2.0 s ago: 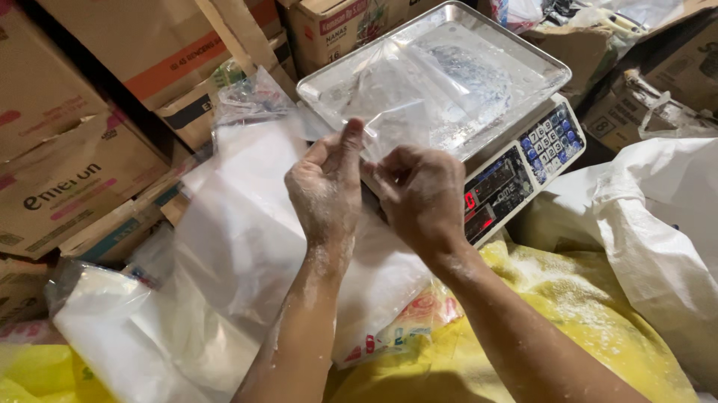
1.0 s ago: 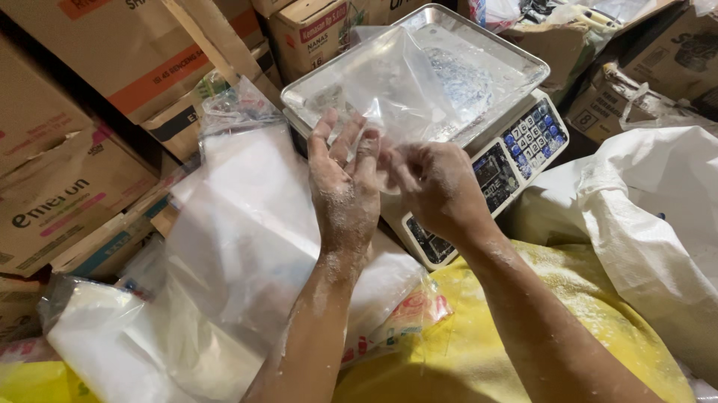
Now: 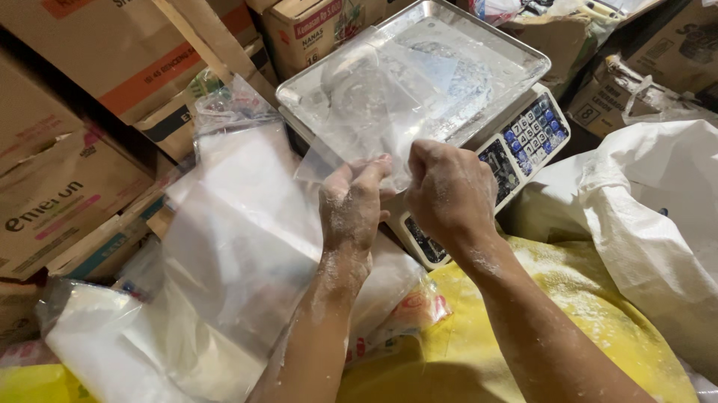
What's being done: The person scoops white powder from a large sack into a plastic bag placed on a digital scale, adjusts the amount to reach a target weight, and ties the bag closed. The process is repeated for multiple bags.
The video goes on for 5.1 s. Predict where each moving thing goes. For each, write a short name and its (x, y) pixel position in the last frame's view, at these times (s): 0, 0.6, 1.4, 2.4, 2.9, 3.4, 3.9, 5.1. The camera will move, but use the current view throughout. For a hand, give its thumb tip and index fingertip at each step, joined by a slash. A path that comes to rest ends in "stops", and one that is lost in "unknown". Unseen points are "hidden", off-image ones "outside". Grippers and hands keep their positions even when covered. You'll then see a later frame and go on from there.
clear plastic bag: (365, 112) (376, 111) (374, 111) (399, 112) (408, 116) (414, 168) (446, 161) (587, 155)
left hand: (382, 160)/(383, 161) (377, 150)/(384, 151) (388, 157)/(370, 188) (393, 153)/(399, 149) (331, 136)/(348, 146) (341, 142)/(337, 154) (347, 119)/(357, 131) (512, 149)/(552, 109)
right hand: (430, 168)/(424, 182) (408, 173)/(426, 152) (381, 194)/(371, 188) (425, 136)/(433, 122) (476, 133)/(455, 125) (474, 149)/(448, 141) (531, 111)/(498, 103) (667, 157)/(658, 145)

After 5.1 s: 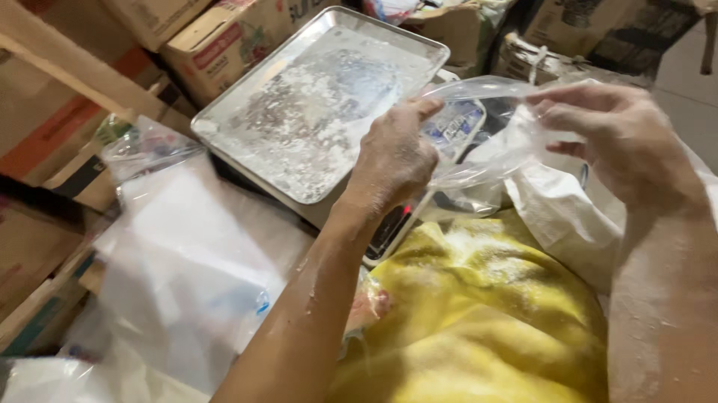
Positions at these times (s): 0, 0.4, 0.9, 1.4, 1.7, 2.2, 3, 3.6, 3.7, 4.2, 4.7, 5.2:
clear plastic bag: (482, 132) (498, 121) (536, 118) (531, 109) (526, 108) (530, 104) (532, 106) (527, 110) (528, 112) (526, 113) (528, 112) (558, 122)
white plastic scoop: hidden hidden hidden hidden hidden hidden hidden hidden hidden (534, 196) (581, 187) (653, 138)
left hand: (411, 141)/(440, 96) (443, 139)/(448, 90) (488, 132)/(487, 89) (485, 123)/(483, 87) (482, 121)/(481, 88) (486, 116)/(482, 90) (478, 130)/(484, 96) (475, 134)/(479, 99) (474, 135)/(479, 101) (475, 135)/(476, 97) (520, 140)/(476, 76) (559, 114)/(546, 109)
right hand: (550, 121)/(545, 110) (532, 186)/(540, 164) (556, 159)/(543, 174) (530, 184)/(525, 179) (535, 187)/(551, 173) (562, 179)/(623, 169) (543, 179)/(592, 152) (504, 179)/(519, 174) (506, 178)/(520, 174) (557, 181)/(563, 187) (617, 171)/(615, 179) outside

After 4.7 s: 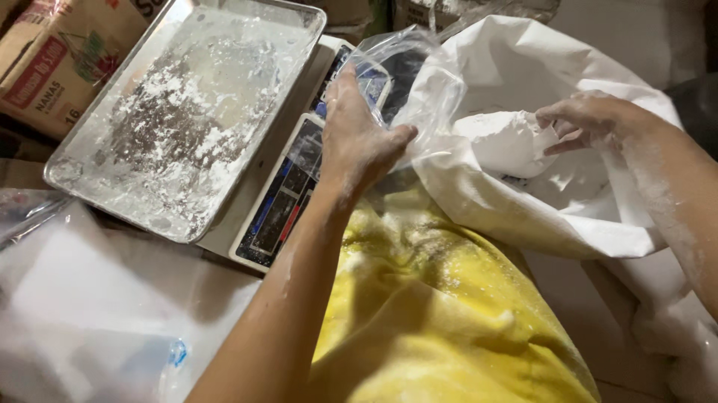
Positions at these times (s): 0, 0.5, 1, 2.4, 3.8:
clear plastic bag: (409, 95) (448, 96) (490, 73) (491, 52) (443, 82)
white plastic scoop: (507, 143) (562, 82) (575, 15) outside (491, 144)
left hand: (408, 131)/(342, 64) (445, 89)/(435, 82) (520, 44)/(537, 13) (457, 23)/outside (418, 60)/(415, 8)
right hand: (538, 120)/(540, 127) (637, 41)/(641, 48) (542, 33)/outside outside (494, 144)/(508, 95)

